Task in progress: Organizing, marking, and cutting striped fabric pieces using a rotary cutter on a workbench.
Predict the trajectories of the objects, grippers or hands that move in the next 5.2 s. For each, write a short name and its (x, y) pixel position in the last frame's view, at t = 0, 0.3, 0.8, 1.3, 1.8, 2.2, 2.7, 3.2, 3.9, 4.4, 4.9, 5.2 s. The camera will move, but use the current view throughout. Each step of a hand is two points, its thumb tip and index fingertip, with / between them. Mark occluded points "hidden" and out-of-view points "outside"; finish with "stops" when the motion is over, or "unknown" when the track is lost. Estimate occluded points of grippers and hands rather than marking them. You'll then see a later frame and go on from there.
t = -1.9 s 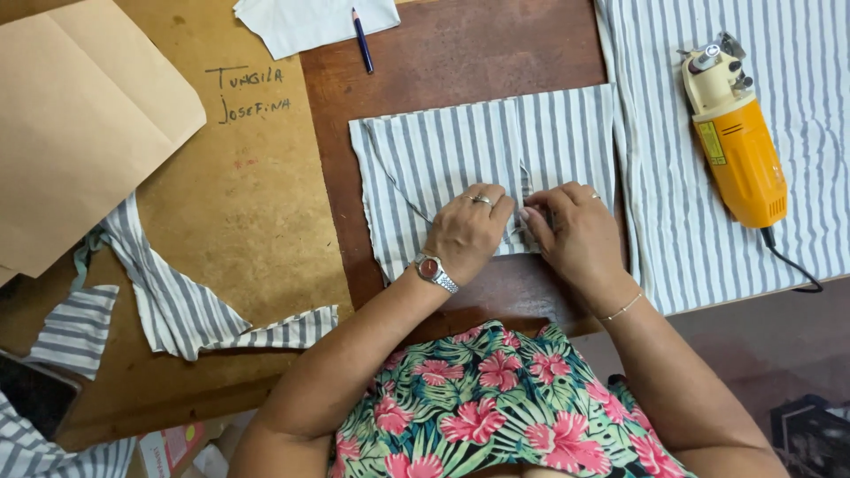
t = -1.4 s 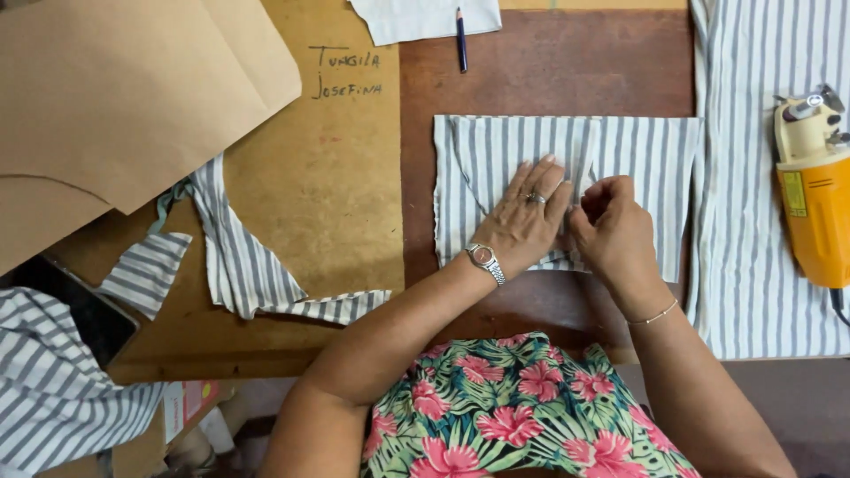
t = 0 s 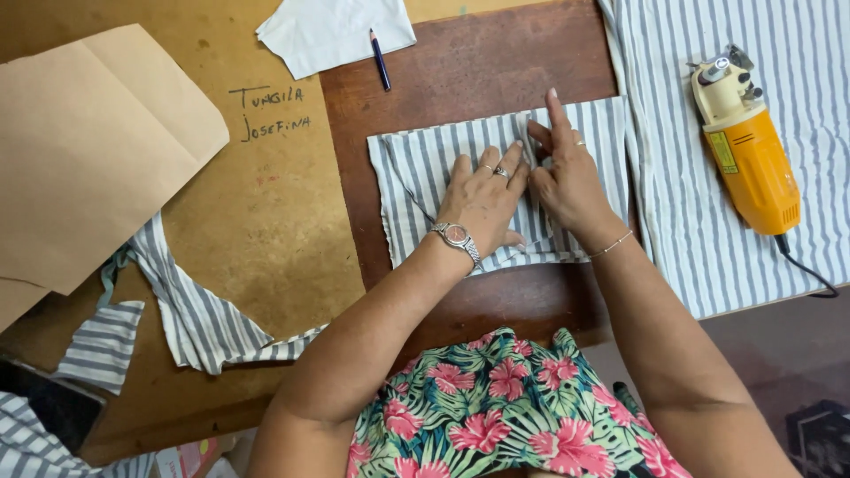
left hand: (520, 244)/(526, 163) (515, 246)/(525, 172) (511, 242)/(531, 191) (531, 235)/(520, 224) (524, 228)/(518, 219) (513, 221)/(511, 223) (512, 229)/(516, 212) (521, 239)/(519, 203) (525, 270)/(525, 225) (504, 205)/(523, 198) (509, 205)/(521, 193) (523, 228)/(522, 201)
right hand: (546, 179)/(551, 94) (543, 222)/(547, 162) (536, 237)/(536, 223) (539, 239)/(537, 230) (543, 229)/(537, 219) (526, 201)/(520, 214) (530, 211)/(545, 211) (536, 215)/(536, 208) (547, 243)/(551, 223) (533, 247)/(536, 240) (527, 247)/(525, 240) (526, 257)/(525, 246)

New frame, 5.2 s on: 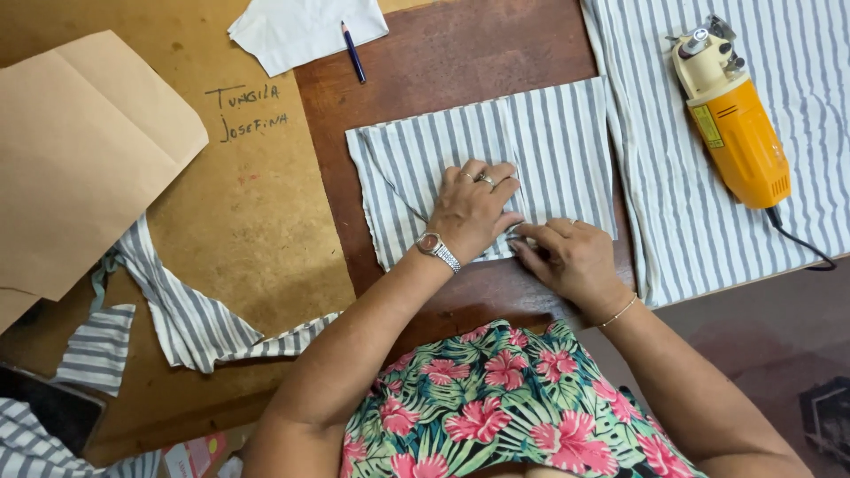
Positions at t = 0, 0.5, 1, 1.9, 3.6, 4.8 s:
yellow electric rotary cutter: (732, 121) (732, 121) (731, 113) (729, 118) hidden (642, 320)
folded rectangular striped fabric: (489, 171) (489, 172) (491, 173) (489, 177) (508, 165) (511, 155)
curved striped fabric piece: (453, 167) (454, 168) (456, 166) (452, 170) (473, 160) (481, 149)
left hand: (516, 216)/(513, 188) (526, 250)/(517, 233) (515, 278)/(521, 232) (499, 191)/(499, 195) (469, 271)/(463, 239) (461, 215)/(471, 223)
right hand: (520, 244)/(517, 233) (543, 230)/(538, 211) (727, 135)/(782, 113) (529, 212)/(521, 204) unknown

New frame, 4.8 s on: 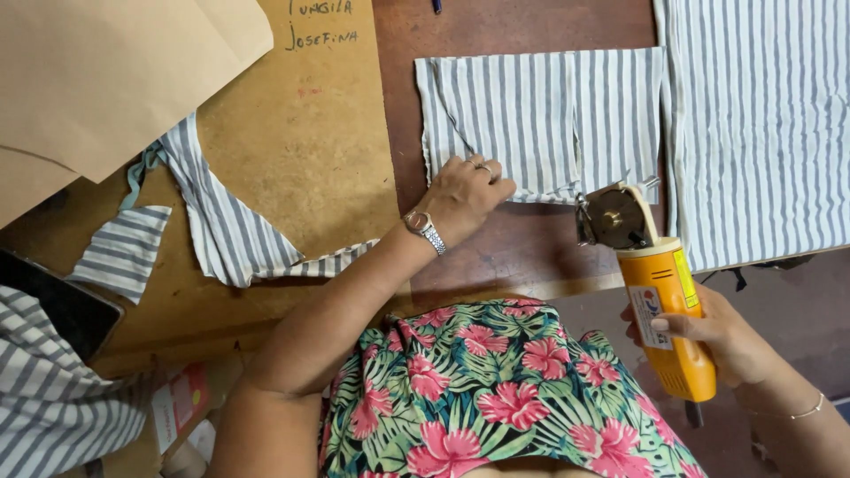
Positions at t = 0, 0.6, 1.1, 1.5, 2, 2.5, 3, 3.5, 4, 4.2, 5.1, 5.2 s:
yellow electric rotary cutter: (656, 292) (773, 132) (742, 143) (752, 144) stops
left hand: (482, 185)/(494, 192) (508, 177)/(501, 177) (501, 184)/(497, 187) (499, 190)/(494, 192) (494, 204)/(500, 188) (483, 189)/(497, 179) (501, 192)/(500, 195) (488, 201)/(482, 208) (483, 201)/(481, 207) (482, 201)/(479, 207) (478, 201)/(479, 209) (475, 207)/(475, 210)
right hand: (658, 324)/(638, 303) (736, 168)/(802, 139) (703, 174)/(756, 144) (521, 205)/(527, 195) (529, 204)/(526, 200) (533, 196)/(532, 190) (532, 199)/(534, 195) (516, 217)/(526, 205) (552, 186)/(544, 183) (542, 198)/(533, 197) (648, 171)/(658, 163) (654, 152)/(667, 150)

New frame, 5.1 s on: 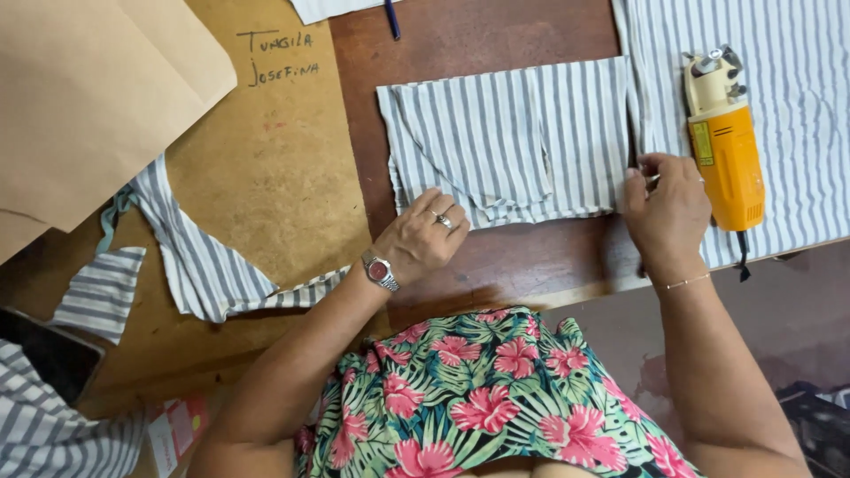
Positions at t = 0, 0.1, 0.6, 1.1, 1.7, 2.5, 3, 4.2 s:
folded rectangular striped fabric: (510, 143) (507, 146) (504, 153) (505, 166) (488, 152) (497, 154) (499, 159) (484, 162)
curved striped fabric piece: (478, 135) (477, 139) (475, 140) (477, 154) (458, 148) (465, 151) (466, 154) (455, 157)
left hand: (460, 213)/(461, 220) (457, 218)/(458, 222) (441, 218)/(445, 228) (451, 232)/(453, 236) (453, 236)/(450, 234) (452, 203)/(450, 208) (344, 153)/(349, 140) (472, 218)/(432, 149)
right hand: (628, 172)/(639, 163) (633, 153)/(647, 150) (624, 126)/(629, 132) (592, 149)/(617, 144) (580, 155)/(611, 121) (486, 221)/(479, 213) (472, 236)/(461, 232) (500, 150)/(524, 93)

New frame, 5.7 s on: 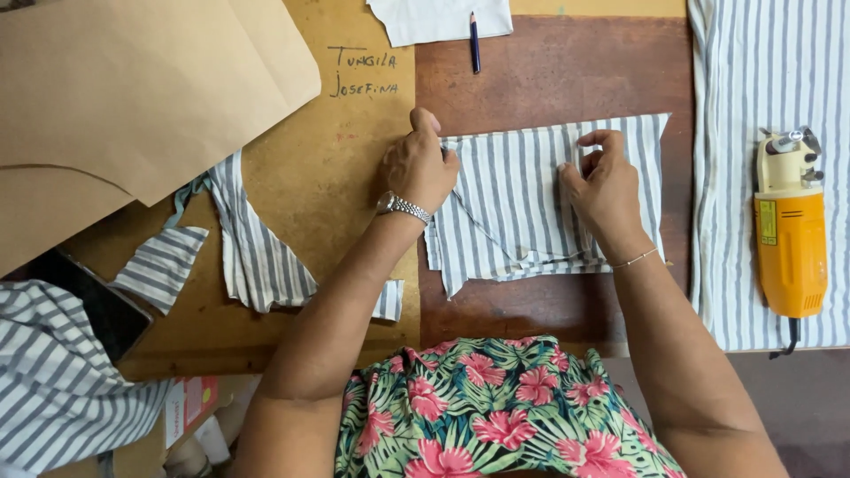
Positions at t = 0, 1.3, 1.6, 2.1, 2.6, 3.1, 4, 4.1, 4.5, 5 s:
yellow electric rotary cutter: (790, 224) (790, 224) (790, 224) (790, 224) (790, 224) (790, 224) (782, 195) (785, 192) (834, 233) (661, 361)
folded rectangular striped fabric: (547, 203) (547, 203) (547, 203) (540, 197) (541, 193) (544, 190) (535, 183) (536, 179) (537, 181) (540, 185)
left hand: (450, 151)/(434, 130) (445, 149)/(432, 133) (444, 149)/(433, 133) (524, 246)/(521, 203) (528, 273)/(522, 194) (533, 265)/(526, 187) (493, 239)/(493, 251) (493, 235)/(496, 242) (502, 235)/(500, 241) (504, 251)/(499, 247)
right hand: (567, 168)/(586, 144) (567, 165)/(572, 155) (568, 161)/(571, 149) (542, 245)/(539, 225) (543, 283)/(530, 268) (534, 294)/(527, 264) (742, 224)/(814, 216) (745, 225)/(813, 217) (804, 247)/(811, 220) (670, 414)/(640, 370)

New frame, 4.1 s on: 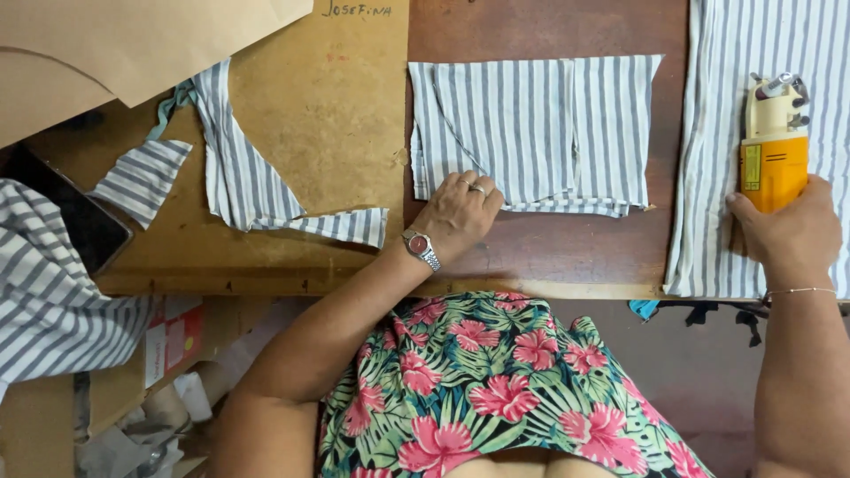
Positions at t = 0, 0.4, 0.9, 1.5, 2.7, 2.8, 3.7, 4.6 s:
yellow electric rotary cutter: (774, 161) (817, 194) (644, 313) (601, 310) (573, 237) (564, 228) (495, 127) (661, 323)
folded rectangular striped fabric: (533, 137) (533, 135) (536, 139) (545, 140) (550, 144) (553, 145) (553, 142) (559, 128)
curved striped fabric piece: (509, 127) (508, 127) (509, 129) (510, 129) (510, 129) (510, 129) (510, 129) (517, 113)
tapered striped fabric offcut: hidden hidden hidden hidden hidden hidden (460, 164) (383, 169)
left hand: (487, 192)/(490, 200) (496, 189)/(493, 196) (497, 204)/(493, 201) (499, 214)/(503, 215) (491, 224)/(491, 231) (495, 232)/(491, 235) (493, 226)/(492, 228) (539, 186)/(543, 191)
right hand: (734, 197)/(799, 190) (788, 212)/(797, 189) (649, 368)/(623, 330) (611, 365)/(609, 337) (577, 291)/(588, 267) (564, 279)/(582, 262) (496, 172)/(508, 164) (650, 368)/(630, 340)

